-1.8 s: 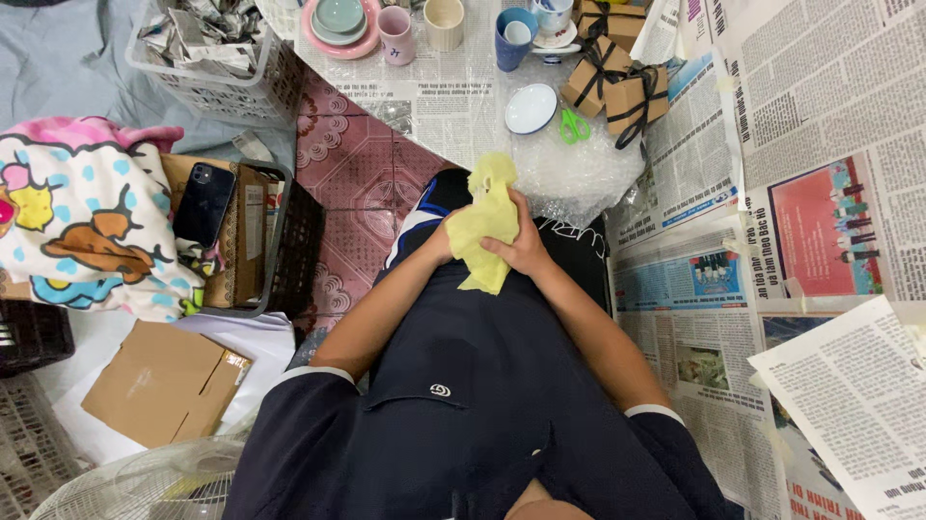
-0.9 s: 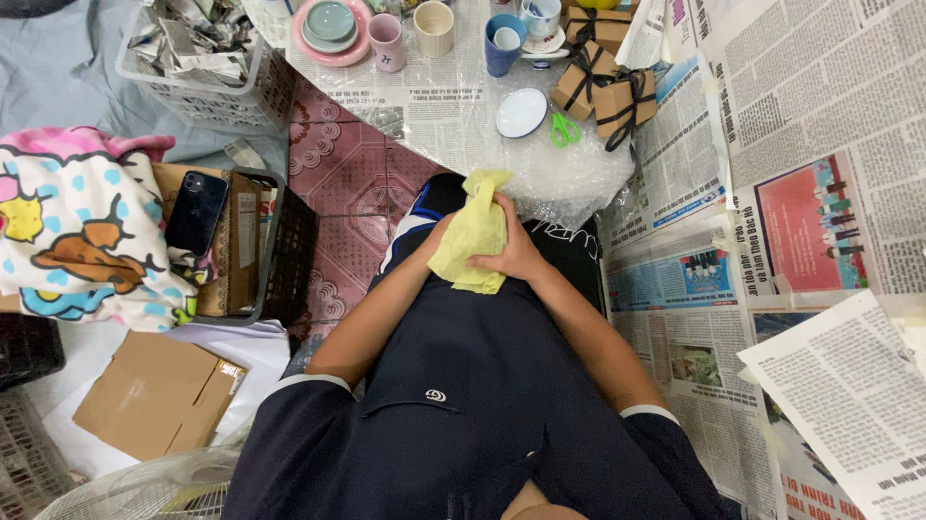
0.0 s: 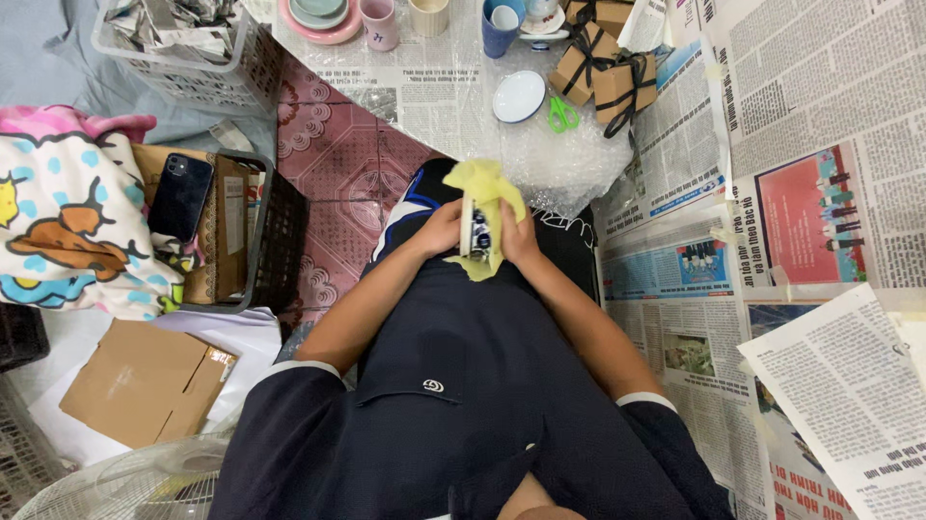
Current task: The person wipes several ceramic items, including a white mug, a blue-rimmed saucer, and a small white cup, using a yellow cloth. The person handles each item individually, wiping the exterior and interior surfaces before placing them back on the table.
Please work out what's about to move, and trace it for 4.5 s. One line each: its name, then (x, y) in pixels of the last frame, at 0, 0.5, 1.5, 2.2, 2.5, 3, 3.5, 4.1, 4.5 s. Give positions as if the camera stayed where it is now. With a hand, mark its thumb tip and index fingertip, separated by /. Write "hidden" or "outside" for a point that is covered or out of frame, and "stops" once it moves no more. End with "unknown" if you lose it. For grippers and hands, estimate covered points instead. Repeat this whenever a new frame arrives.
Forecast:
yellow cloth: (489, 205) (453, 224) (423, 211) (431, 203) (425, 206) (422, 218) (425, 221) (473, 209) (462, 216)
white mug with blue pattern: (477, 230) (435, 216) (411, 205) (409, 213) (408, 216) (416, 200) (438, 199) (467, 197) (461, 194)
left hand: (482, 213)/(491, 205) (457, 197)/(468, 170) (426, 190)/(446, 171) (432, 196)/(456, 172) (428, 185)/(448, 164) (426, 194)/(449, 176) (434, 198)/(457, 180) (472, 203)/(484, 193) (451, 169)/(495, 179)
right hand: (497, 193)/(484, 181) (448, 251)/(459, 186) (423, 258)/(429, 194) (421, 272)/(427, 193) (420, 281)/(419, 216) (423, 255)/(437, 186) (426, 250)/(448, 178) (468, 226)/(487, 168) (455, 232)/(483, 166)

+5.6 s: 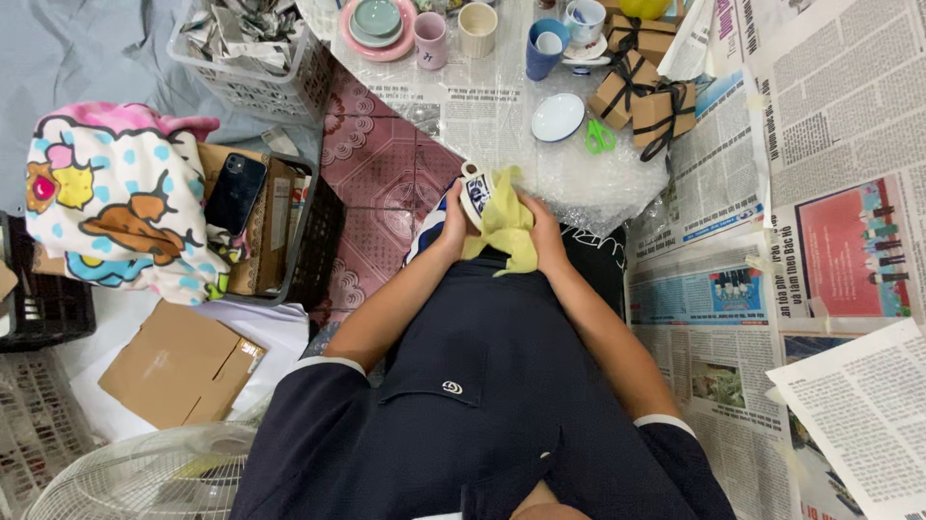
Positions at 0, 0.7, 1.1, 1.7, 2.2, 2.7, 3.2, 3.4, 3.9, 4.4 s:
yellow cloth: (506, 222) (506, 223) (503, 227) (514, 222) (516, 224) (500, 230) (490, 221) (494, 219) (526, 242) (561, 240)
white mug with blue pattern: (479, 199) (477, 193) (480, 195) (501, 228) (504, 236) (479, 219) (469, 218) (467, 215) (466, 209) (472, 119)
left hand: (458, 173)/(501, 177) (453, 178)/(497, 183) (460, 180)/(505, 190) (508, 219)/(516, 209) (503, 218)/(516, 199) (464, 195)/(502, 198) (456, 188)/(491, 187) (452, 189)/(490, 190) (424, 175)/(473, 170) (485, 161)/(471, 89)
right hand: (497, 224)/(512, 183) (507, 207)/(512, 177) (494, 221)/(515, 180) (518, 207)/(522, 199) (521, 210)/(520, 205) (487, 239)/(503, 192) (479, 258)/(507, 183) (479, 249)/(508, 183) (548, 229)/(546, 212) (587, 233)/(581, 214)

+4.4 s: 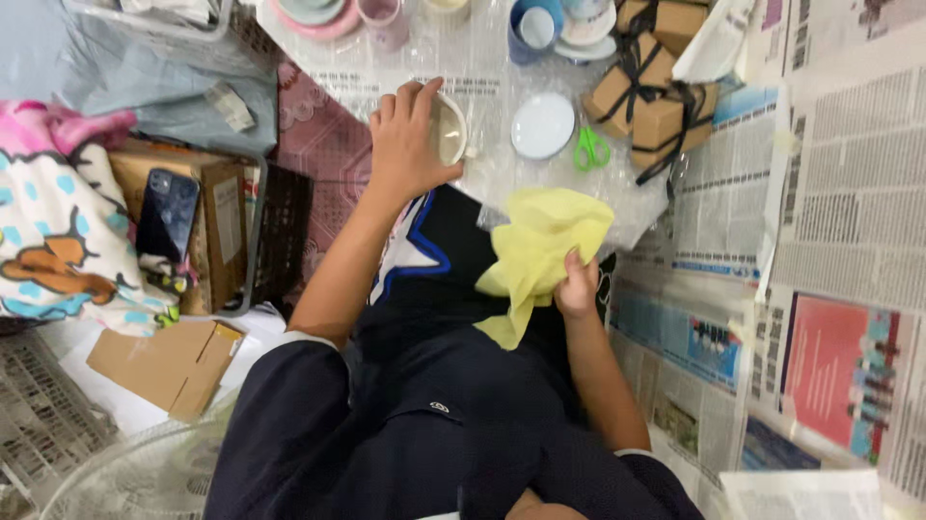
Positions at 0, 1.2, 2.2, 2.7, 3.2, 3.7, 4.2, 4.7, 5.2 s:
yellow cloth: (541, 253) (568, 260) (473, 248) (501, 232) (497, 232) (528, 229) (523, 228) (512, 239) (508, 225)
white mug with blue pattern: (437, 130) (427, 78) stops
blue-rimmed white saucer: (543, 126) (542, 122) (498, 202) (477, 240) (475, 233) (523, 239) (513, 239) (500, 253) (497, 241)
left hand: (457, 167)/(437, 83) (534, 155)/(534, 104) (473, 217)/(501, 218) (469, 202)/(478, 209) (470, 207)/(485, 203) (482, 217)/(502, 219) (469, 231)/(492, 219) (492, 244)/(496, 239) (486, 230)/(493, 218)
right hand: (569, 250)/(566, 222) (611, 256)/(606, 228) (473, 291)/(455, 249) (515, 228)/(501, 205) (482, 248)/(482, 234) (552, 235)/(536, 207) (530, 231)/(523, 206) (514, 249)/(512, 219) (517, 237)/(516, 210)

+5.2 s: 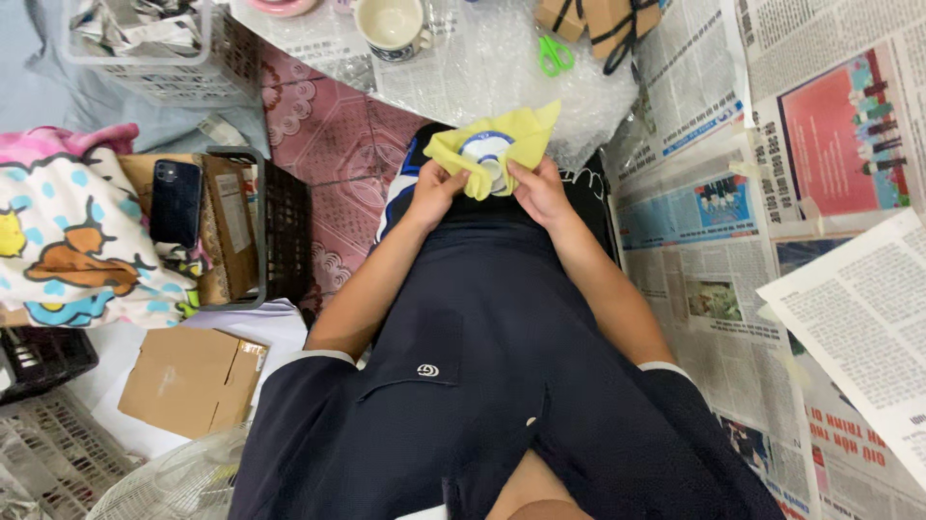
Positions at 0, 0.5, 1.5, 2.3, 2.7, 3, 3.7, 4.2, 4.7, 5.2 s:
yellow cloth: (495, 149) (500, 164) (499, 156) (497, 161) (498, 170) (493, 159) (493, 163) (498, 158) (476, 160) (485, 167)
blue-rimmed white saucer: (486, 156) (496, 170) (493, 165) (491, 161) (494, 177) (490, 168) (483, 166) (489, 170) (474, 151) (487, 167)
left hand: (476, 162)/(480, 153) (487, 160)/(493, 163) (473, 147)/(488, 151) (487, 177)/(492, 162) (491, 168)/(499, 170) (471, 147)/(487, 148) (485, 175)/(490, 157) (479, 157)/(489, 153) (466, 155)/(467, 137) (466, 146)/(477, 137)
right hand: (505, 150)/(498, 128) (517, 133)/(497, 130) (514, 133)/(494, 128) (504, 149)/(499, 131) (506, 138)/(492, 134) (508, 136)/(490, 128) (487, 163)/(487, 146) (508, 136)/(491, 131) (484, 160)/(476, 148) (495, 143)/(481, 146)

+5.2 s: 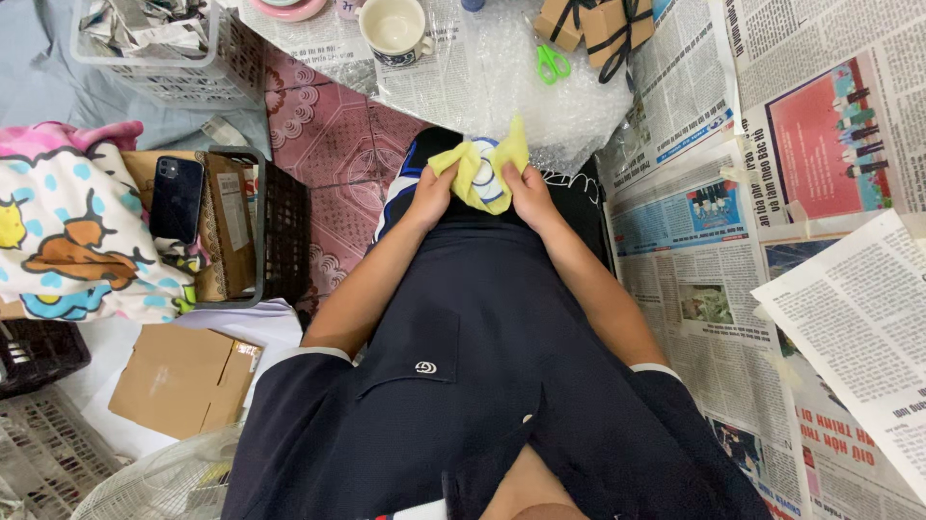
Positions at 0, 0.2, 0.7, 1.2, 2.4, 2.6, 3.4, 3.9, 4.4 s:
blue-rimmed white saucer: (485, 170) (475, 154) (479, 158) (492, 177) (489, 177) (483, 166) (486, 183) (465, 150) (482, 174)
left hand: (465, 149)/(476, 141) (451, 142)/(463, 129) (479, 179)/(475, 144) (480, 160)/(493, 160) (473, 157)/(484, 151) (468, 160)/(472, 140) (488, 180)/(483, 170) (451, 151)/(453, 133) (490, 195)/(485, 164)
right hand: (493, 146)/(480, 149) (491, 153)/(480, 147) (492, 158)/(490, 135) (507, 139)/(488, 139) (504, 142)/(491, 146) (498, 148)/(488, 138) (486, 167)/(485, 165) (496, 164)/(478, 150) (494, 162)/(486, 148)

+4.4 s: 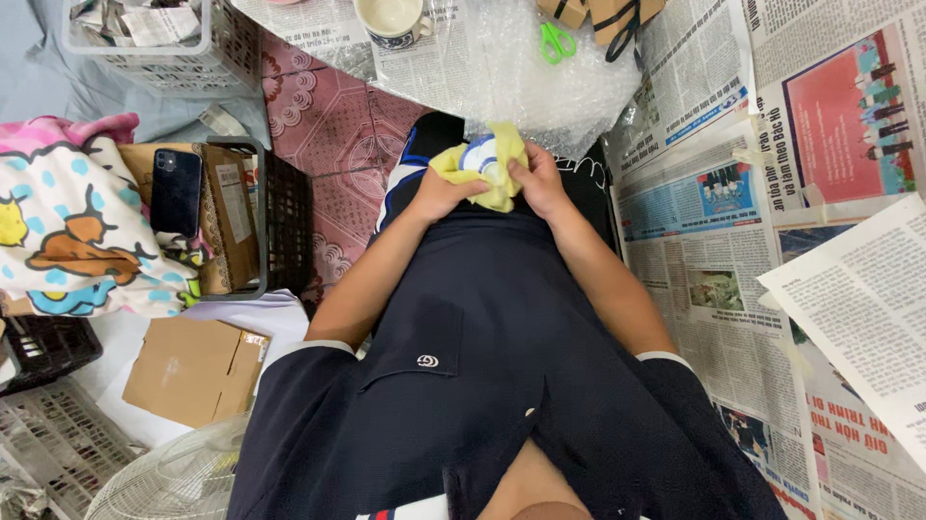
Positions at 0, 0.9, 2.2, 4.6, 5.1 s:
yellow cloth: (485, 168) (487, 197) (549, 122) (531, 142) (510, 116)
blue-rimmed white saucer: (485, 160) (484, 190) (385, 14) hidden (390, 1)
small white cup: hidden hidden hidden outside (464, 158)
left hand: (493, 181)/(487, 149) (480, 209)/(470, 200) (388, 61)/(389, 45) outside (436, 137)/(454, 141)
right hand: (497, 147)/(488, 133) (513, 198)/(501, 180) (593, 126)/(567, 118) (583, 140)/(547, 125) (554, 112)/(513, 103)

